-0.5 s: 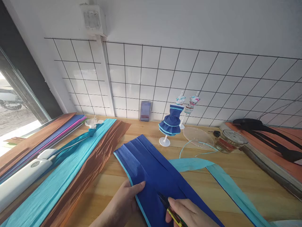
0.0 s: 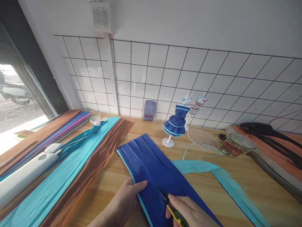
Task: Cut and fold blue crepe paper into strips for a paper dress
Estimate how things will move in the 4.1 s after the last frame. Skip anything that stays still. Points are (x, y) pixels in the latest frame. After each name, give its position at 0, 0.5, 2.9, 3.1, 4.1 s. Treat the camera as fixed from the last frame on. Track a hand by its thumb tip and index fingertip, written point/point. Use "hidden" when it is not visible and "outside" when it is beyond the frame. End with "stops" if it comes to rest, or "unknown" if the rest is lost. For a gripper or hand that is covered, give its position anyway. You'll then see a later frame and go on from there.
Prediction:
dark blue crepe paper with light blue trim: (158, 180) (157, 181) (156, 180) (155, 180) (151, 177)
black and yellow thread snips: hidden (170, 206) hidden (166, 206) (159, 195)
left hand: (152, 181)/(155, 180) (152, 180)/(154, 180) (148, 176)/(152, 176) stops

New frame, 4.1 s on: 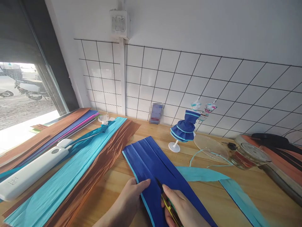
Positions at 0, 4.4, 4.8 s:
dark blue crepe paper with light blue trim: (159, 180) (184, 198) (181, 194)
black and yellow thread snips: (167, 200) (199, 221) (192, 216)
left hand: (155, 179)/(160, 189) (157, 188)/(166, 189) (157, 187)/(165, 185)
right hand: (163, 182)/(161, 206) (203, 212)/outside unknown

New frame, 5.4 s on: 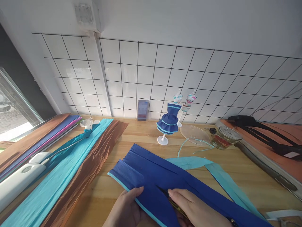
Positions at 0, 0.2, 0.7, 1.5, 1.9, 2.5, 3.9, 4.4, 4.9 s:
dark blue crepe paper with light blue trim: (168, 183) (167, 182) (166, 181) (166, 181) (166, 182) (165, 182) (163, 182) (161, 179) (161, 179)
black and yellow thread snips: (172, 199) (171, 198) (171, 197) (170, 196) (169, 196) (167, 195) (163, 195) (156, 188) (155, 187)
left hand: (145, 187)/(153, 182) (146, 186)/(153, 182) (145, 187)/(150, 182) (144, 187)/(149, 182) (144, 187)/(149, 182) (143, 187)/(148, 183) (142, 184)/(145, 179) (142, 185)/(143, 178) (142, 186)/(142, 179)
right hand: (171, 194)/(172, 214) (171, 194)/(167, 207) (183, 213)/(164, 192) (180, 207)/(164, 197) (167, 188)/(169, 206) (167, 190)/(166, 206) (163, 187)/(163, 206) (158, 182)/(153, 195) (158, 183)/(154, 188)

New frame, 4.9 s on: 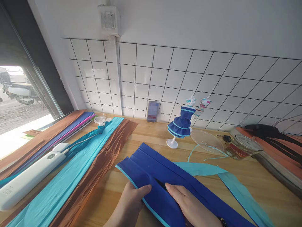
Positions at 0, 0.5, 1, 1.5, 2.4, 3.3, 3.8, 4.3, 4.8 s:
dark blue crepe paper with light blue trim: (172, 180) (172, 181) (172, 180) (171, 181) (170, 179) (167, 176) stops
black and yellow thread snips: (166, 188) (164, 187) (164, 187) (166, 190) (162, 187) (159, 185) (158, 184) stops
left hand: (154, 185)/(153, 178) (154, 185)/(152, 178) (153, 185)/(153, 178) (147, 173)/(150, 172) (147, 175)/(150, 173) stops
right hand: (169, 184)/(163, 189) (169, 191)/(164, 194) (168, 189)/(164, 194) (168, 187)/(166, 201) (164, 181)/(158, 188) (161, 182)/(153, 179) (159, 180)/(153, 183) (157, 174)/(164, 193) (158, 178)/(158, 192)

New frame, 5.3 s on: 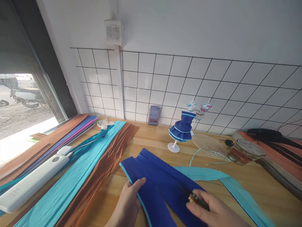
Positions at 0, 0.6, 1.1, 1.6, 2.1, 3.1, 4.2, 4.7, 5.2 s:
dark blue crepe paper with light blue trim: (168, 187) (170, 189) (178, 194) (177, 193) (176, 193) (174, 189) (173, 188) (172, 185) (171, 184)
black and yellow thread snips: (196, 199) (192, 172) (216, 190) (198, 199) (176, 209) (170, 199) (168, 197) (164, 192) (163, 191)
bent light blue crepe paper strip: (224, 177) (224, 177) (237, 199) (232, 194) stops
left hand: (148, 177)/(150, 177) (141, 169)/(141, 168) (155, 185)/(158, 182) (152, 180)/(154, 178) (153, 182)/(153, 179) (151, 184)/(151, 179) (156, 185)/(154, 180) stops
right hand: (188, 199)/(193, 209) (190, 179)/(193, 180) (210, 191)/(215, 194) unknown

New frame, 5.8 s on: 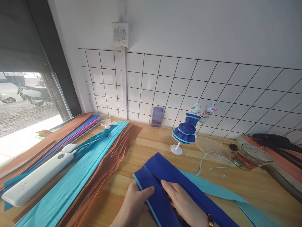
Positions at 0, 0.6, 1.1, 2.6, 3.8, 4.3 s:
dark blue crepe paper with light blue trim: (173, 183) (173, 182) (172, 181) (167, 183) stops
black and yellow thread snips: (163, 188) (163, 188) (161, 185) (156, 179) stops
left hand: (157, 187)/(156, 182) (158, 183)/(156, 182) (151, 177)/(152, 180) (149, 179)/(153, 181) stops
right hand: (161, 179)/(167, 198) (161, 181)/(165, 200) (160, 178)/(161, 194) (155, 173)/(153, 184) (154, 169)/(160, 184) (155, 169)/(155, 185)

